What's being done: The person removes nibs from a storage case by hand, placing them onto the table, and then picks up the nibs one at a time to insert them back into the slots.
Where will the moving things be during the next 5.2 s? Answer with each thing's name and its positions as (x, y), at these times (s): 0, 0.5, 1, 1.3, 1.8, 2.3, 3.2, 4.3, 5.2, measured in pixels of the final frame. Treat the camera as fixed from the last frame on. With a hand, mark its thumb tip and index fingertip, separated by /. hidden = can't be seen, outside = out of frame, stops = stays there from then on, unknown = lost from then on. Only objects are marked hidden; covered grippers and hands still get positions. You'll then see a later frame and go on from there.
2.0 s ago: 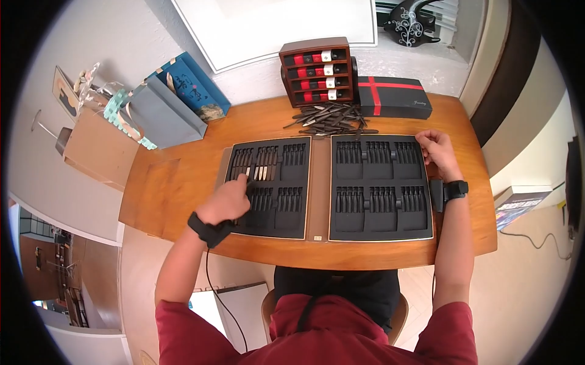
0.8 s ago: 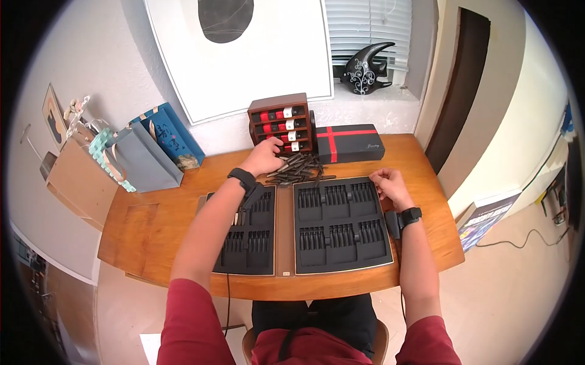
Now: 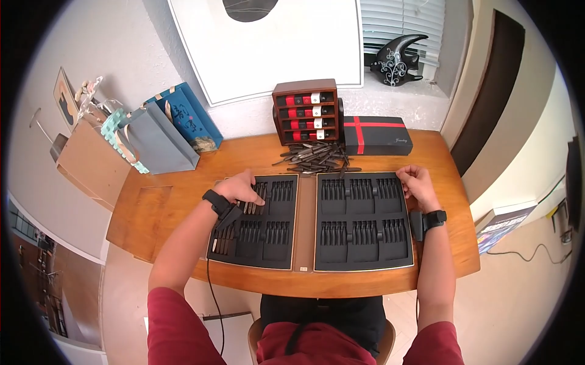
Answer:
second bunch of dark pen nibs: (252, 203) (262, 193) (262, 193) (265, 193) (264, 166) (318, 153) hidden hidden hidden
left hand: (262, 203)/(250, 184) (258, 202)/(253, 184) (251, 200)/(253, 184) (251, 197)/(250, 179) (253, 173)/(256, 171) (299, 154)/(308, 138) (241, 204)/(228, 179) (238, 201)/(224, 177) (224, 198)/(220, 184)

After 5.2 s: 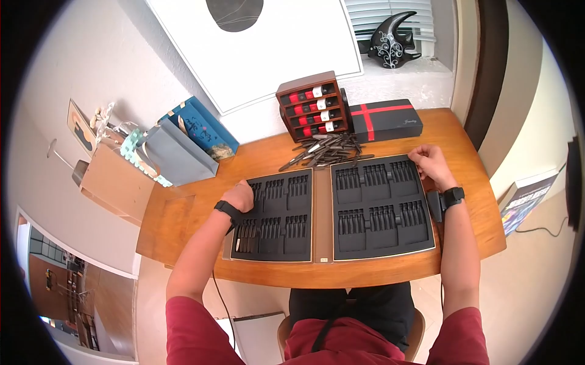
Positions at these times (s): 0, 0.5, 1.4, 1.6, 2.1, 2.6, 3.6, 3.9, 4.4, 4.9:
third bunch of dark pen nibs: (254, 190) (271, 158) hidden hidden hidden hidden hidden hidden hidden hidden
fourth bunch of dark pen nibs: (246, 236) (246, 236) (246, 236) (246, 236) (246, 236) (246, 236) (246, 231) (248, 229) (253, 227) (252, 226)
left hand: (245, 200)/(240, 187) (264, 167)/(264, 163) (273, 170)/(275, 157) (255, 189)/(250, 176) (253, 240)/(239, 215) (253, 246)/(240, 214) (250, 245)/(241, 213) (249, 243)/(239, 213) (245, 242)/(241, 209) (243, 237)/(240, 207)

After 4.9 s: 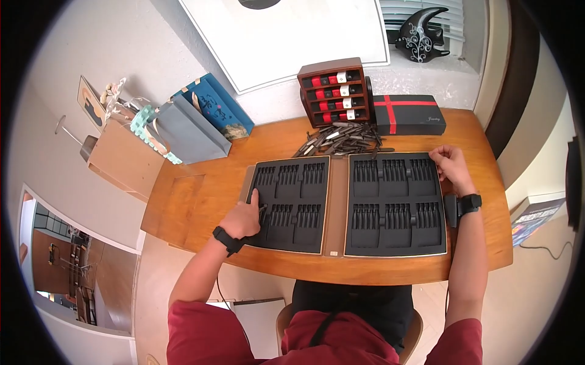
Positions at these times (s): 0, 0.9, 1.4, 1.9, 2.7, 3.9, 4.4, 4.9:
fourth bunch of dark pen nibs: (262, 211) (310, 143) (316, 140) hidden hidden hidden hidden hidden
left hand: (252, 222)/(251, 190) (303, 150)/(305, 147) (306, 147)/(308, 137) (278, 156)/(274, 148) (253, 158)/(256, 153) (248, 156)/(233, 164) stops
right hand: (431, 151)/(432, 157) (431, 152)/(432, 157) (431, 153)/(431, 157) (431, 152)/(432, 157) (430, 151)/(431, 156) (431, 146)/(437, 155) (460, 135)/(465, 157) (443, 142)/(451, 160)

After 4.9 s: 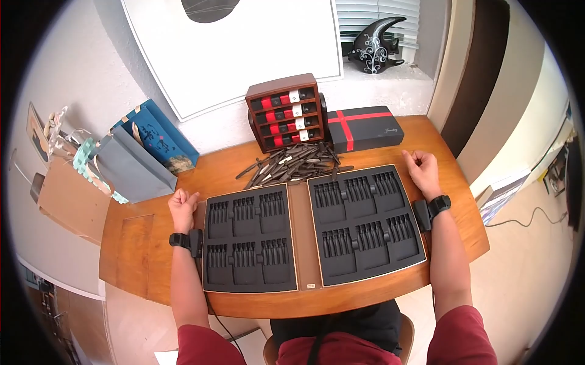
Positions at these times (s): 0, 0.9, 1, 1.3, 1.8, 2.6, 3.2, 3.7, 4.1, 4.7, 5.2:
left hand: (196, 193)/(183, 202) (200, 195)/(188, 204) (200, 195)/(188, 205) (198, 195)/(187, 206) (193, 190)/(180, 204) (189, 187)/(176, 201) (188, 187)/(177, 202) (197, 186)/(184, 201) (184, 198)/(175, 208) (198, 199)/(195, 201) (200, 201)/(197, 201)
right hand: (404, 152)/(414, 168) (401, 161)/(409, 167) (402, 161)/(409, 167) (404, 161)/(411, 166) (409, 151)/(426, 164) (411, 144)/(427, 158) (401, 150)/(421, 164) (396, 153)/(412, 166) (419, 148)/(431, 161) (407, 156)/(413, 161) (412, 158)/(416, 161)

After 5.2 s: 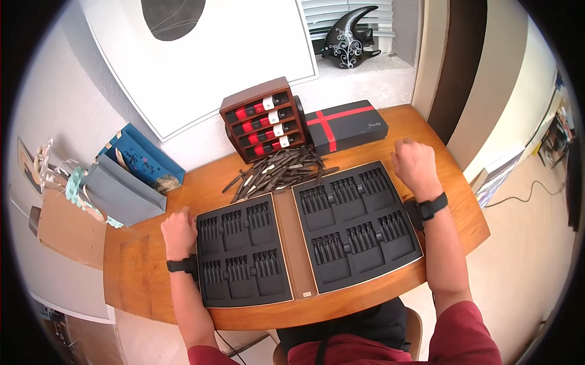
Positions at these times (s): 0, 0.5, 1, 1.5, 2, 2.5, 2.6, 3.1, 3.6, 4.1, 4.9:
left hand: (190, 219)/(187, 220) (198, 208)/(190, 211) (196, 207)/(190, 215) (178, 206)/(177, 219) (167, 204)/(165, 221) (169, 205)/(167, 217) (170, 207)/(168, 221) (186, 205)/(178, 219) (190, 203)/(182, 220) (196, 206)/(184, 221) (196, 207)/(183, 220)
right hand: (399, 151)/(403, 155) (386, 155)/(389, 155) (384, 155)/(385, 153) (383, 145)/(389, 152) (386, 137)/(403, 154) (386, 135)/(396, 154) (387, 133)/(397, 156) (361, 158)/(382, 174) (358, 164)/(374, 178) (351, 179)/(353, 178) (322, 161)/(321, 160)

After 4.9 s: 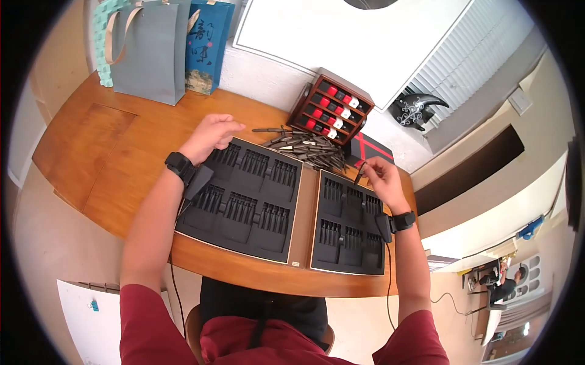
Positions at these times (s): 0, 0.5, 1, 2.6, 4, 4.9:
single dark pen nib: (360, 172) (383, 199) (393, 198) (393, 209) (384, 210) hidden
left hand: (242, 125)/(220, 127) (243, 126)/(222, 128) (243, 128)/(224, 130) (246, 132)/(226, 132) (247, 133)/(228, 134) (345, 200)/(342, 192)
right hand: (362, 168)/(361, 168) (391, 193)/(391, 186) (396, 197)/(401, 189) (392, 212)/(393, 208) (381, 217)/(385, 210) (382, 218)/(385, 218)

